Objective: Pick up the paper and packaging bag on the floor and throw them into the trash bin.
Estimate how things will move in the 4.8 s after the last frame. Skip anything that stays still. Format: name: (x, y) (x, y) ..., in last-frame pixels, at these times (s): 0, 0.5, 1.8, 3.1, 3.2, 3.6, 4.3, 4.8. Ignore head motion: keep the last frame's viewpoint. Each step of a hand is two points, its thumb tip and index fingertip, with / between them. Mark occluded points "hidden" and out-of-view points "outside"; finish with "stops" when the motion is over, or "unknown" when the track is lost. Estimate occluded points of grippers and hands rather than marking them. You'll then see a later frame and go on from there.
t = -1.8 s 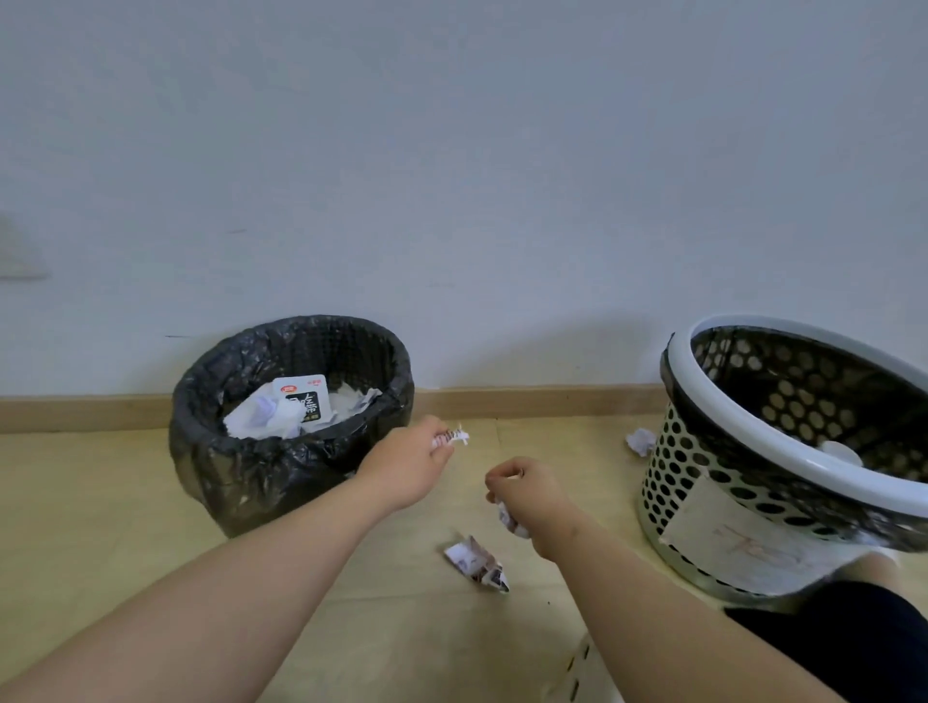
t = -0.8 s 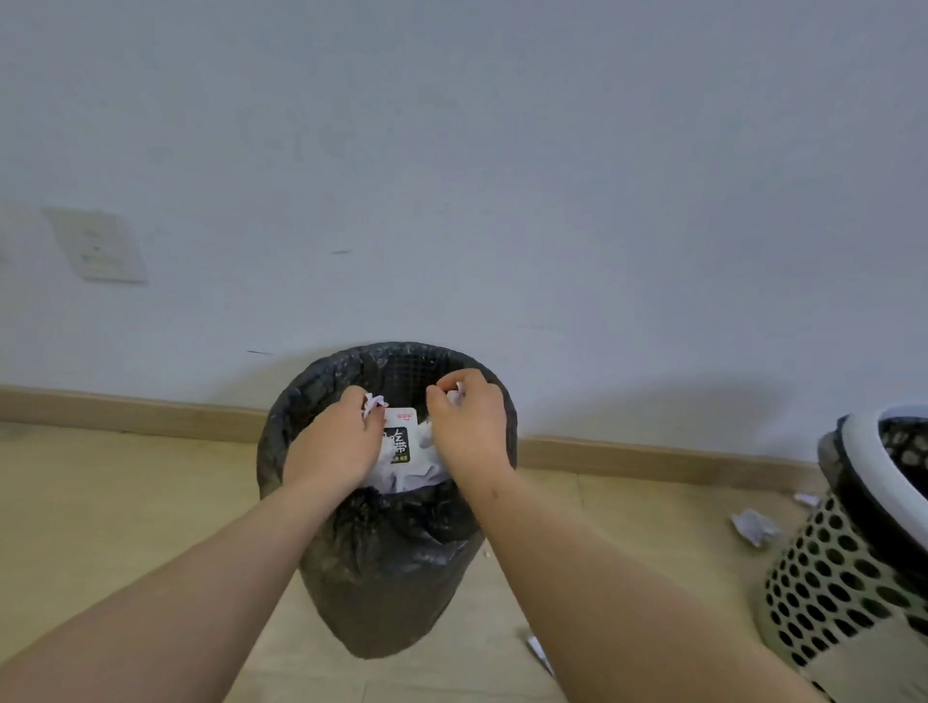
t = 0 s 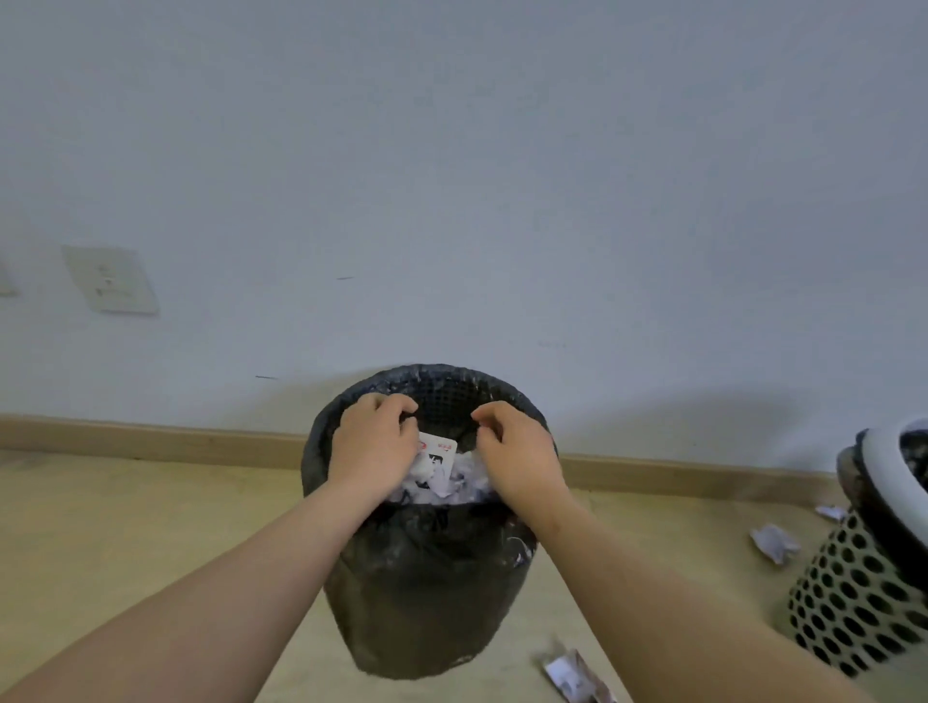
printed packaging wrapper: (576, 677) (576, 677) (552, 508) hidden hidden hidden hidden hidden
small white paper scrap: hidden hidden hidden (477, 495) (477, 495) (476, 483) (512, 584) (731, 550)
left hand: (406, 410)/(413, 397) (634, 580)/(646, 588) (584, 498)/(582, 486) (493, 573)/(513, 549) (497, 574)/(512, 550) (487, 506)/(483, 492) (509, 564)/(509, 572) (700, 492)/(720, 510)
right hand: (491, 419)/(471, 403) (657, 612)/(643, 584) (626, 610)/(605, 574) (572, 626)/(567, 595) (576, 646)/(575, 600) (570, 601)/(562, 553) (581, 662)/(584, 600) (820, 629)/(809, 581)

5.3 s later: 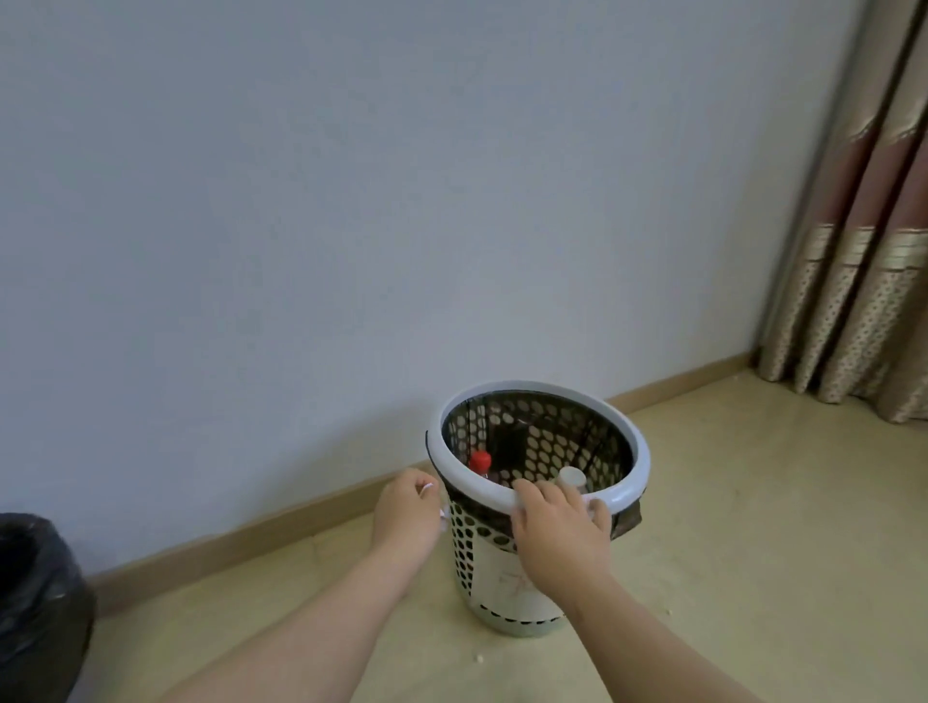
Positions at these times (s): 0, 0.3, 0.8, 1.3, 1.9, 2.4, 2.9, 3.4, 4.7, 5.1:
small white paper scrap: (431, 496) (482, 465) (500, 505) (358, 542) (406, 467) hidden hidden hidden hidden hidden
crumpled white paper wad: (453, 506) (453, 506) (453, 506) (453, 506) (453, 506) (453, 506) (456, 514) (352, 479) outside hidden
flat white paper scrap: (494, 467) (494, 467) (494, 467) (494, 467) (494, 467) (494, 467) (484, 483) (405, 482) outside outside
white perforated recycling bin: (529, 500) (554, 495) (693, 517) (712, 507) (712, 507) (712, 507) hidden hidden hidden hidden
left hand: (426, 477)/(440, 486) (480, 456)/(493, 465) (501, 493)/(513, 498) (370, 538)/(376, 550) (409, 484)/(418, 478) (438, 468)/(445, 465) (454, 511)/(448, 514) (357, 482)/(354, 483) outside outside
right hand: (516, 496)/(508, 473) (556, 483)/(550, 477) (640, 527)/(615, 476) (503, 552)/(506, 526) (480, 483)/(481, 488) (489, 462)/(489, 459) (492, 482)/(485, 477) (407, 487)/(401, 481) outside outside

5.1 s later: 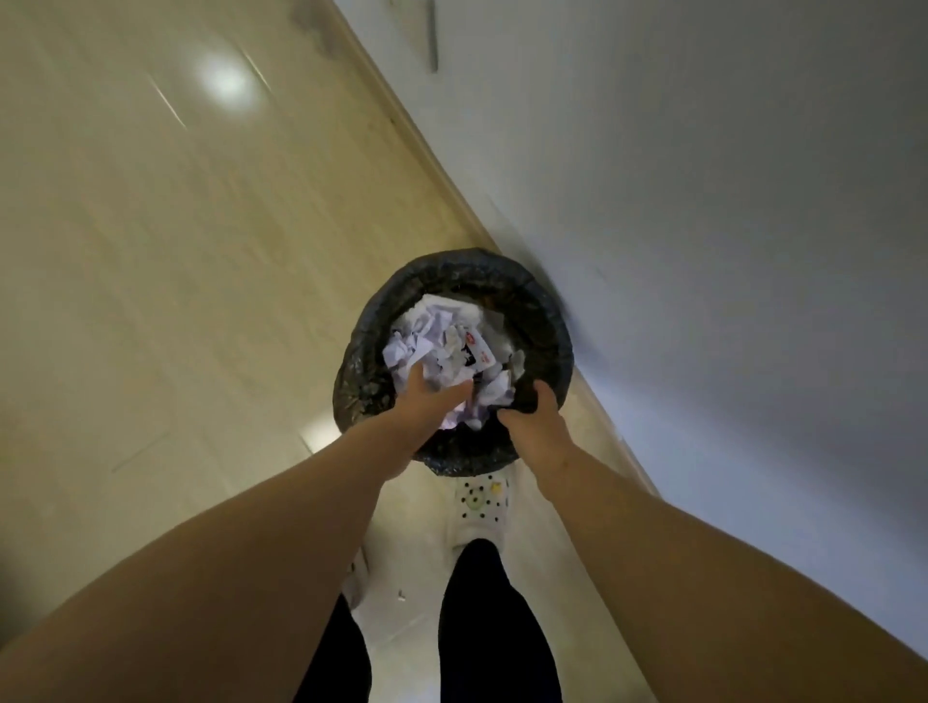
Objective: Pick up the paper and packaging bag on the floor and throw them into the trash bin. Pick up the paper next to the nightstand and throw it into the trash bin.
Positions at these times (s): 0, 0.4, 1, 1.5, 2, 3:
left hand: (470, 379)/(426, 361) (355, 373)/(359, 377) unknown
right hand: (494, 407)/(530, 379) (482, 411)/(487, 392) unknown

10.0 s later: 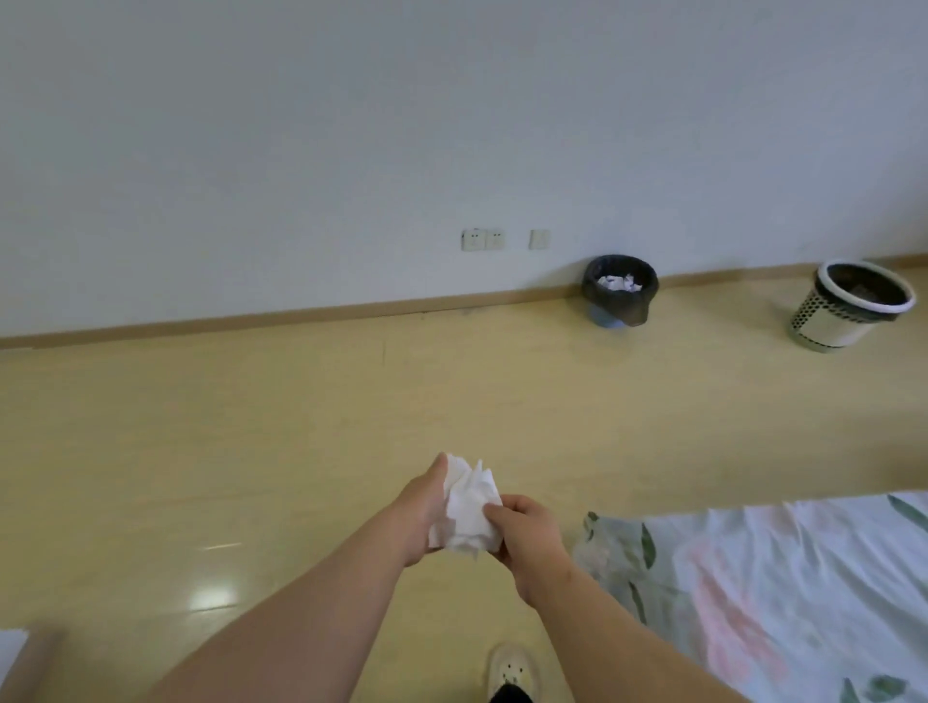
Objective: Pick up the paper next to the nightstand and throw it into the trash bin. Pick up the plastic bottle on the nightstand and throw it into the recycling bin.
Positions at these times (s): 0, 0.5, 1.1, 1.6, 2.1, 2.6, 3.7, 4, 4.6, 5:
bunch of white tissues: (467, 506) (548, 288) (647, 205) (669, 195) (644, 244) (644, 245) hidden hidden hidden hidden
left hand: (447, 455)/(472, 484) (562, 271)/(552, 275) (640, 199)/(641, 195) (650, 192)/(646, 194) (623, 241)/(615, 247) (629, 247)/(630, 250) (540, 207)/(543, 203) (475, 261)/(474, 264) (336, 486)/(335, 474) outside
right hand: (486, 517)/(479, 513) (562, 286)/(562, 279) (663, 206)/(664, 198) (692, 198)/(695, 191) (659, 247)/(660, 246) (654, 256)/(651, 259) (558, 190)/(559, 194) (484, 247)/(485, 251) (300, 442)/(305, 436) outside

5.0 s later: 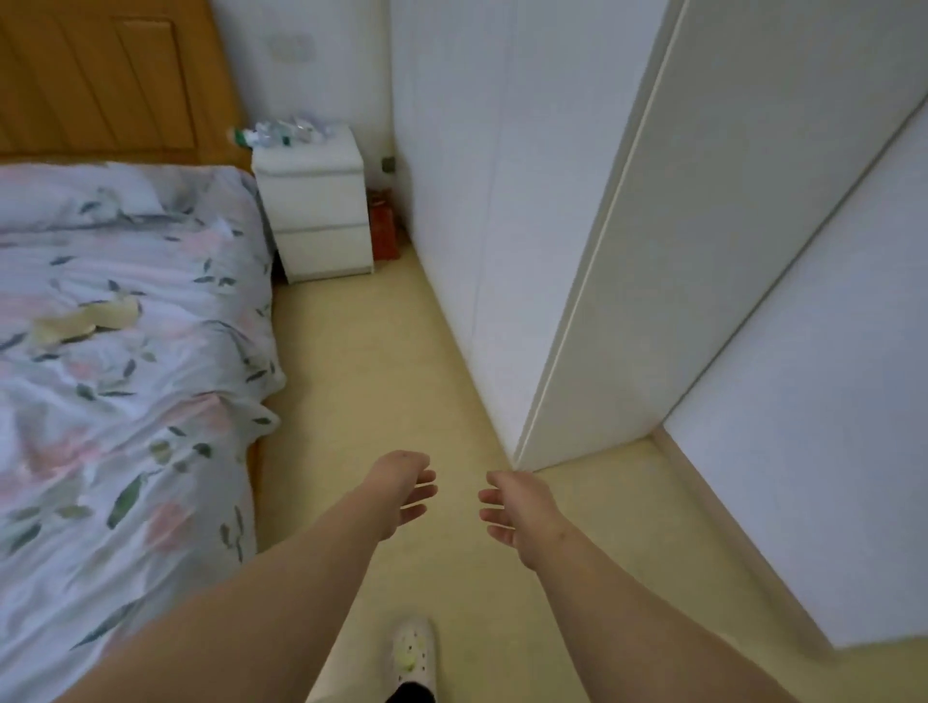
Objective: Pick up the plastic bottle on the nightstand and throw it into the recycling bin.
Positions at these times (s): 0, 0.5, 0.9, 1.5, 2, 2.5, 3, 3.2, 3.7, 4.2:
green-label plastic bottle: (258, 138) (258, 138) (258, 138) (258, 138) (258, 138) (258, 138) (237, 131) (238, 119) (322, 96) (416, 173)
clear plastic bottle with blue cap: (276, 130) (276, 130) (276, 130) (276, 130) (276, 130) (276, 130) (262, 122) (264, 107) (338, 99) (403, 181)
left hand: (427, 458)/(430, 462) (317, 229)/(319, 227) (270, 158)/(272, 160) (266, 117)/(268, 116) (276, 111)/(278, 114) (282, 125)/(282, 137) (264, 131)/(263, 136) (267, 123)/(267, 125) (322, 111)/(319, 113) (393, 178)/(394, 184)
right hand: (488, 478)/(484, 482) (374, 233)/(370, 231) (325, 162)/(321, 160) (298, 126)/(295, 124) (304, 114)/(303, 113) (286, 127)/(293, 136) (273, 127)/(279, 134) (272, 111)/(277, 119) (328, 110)/(336, 118) (387, 190)/(382, 198)

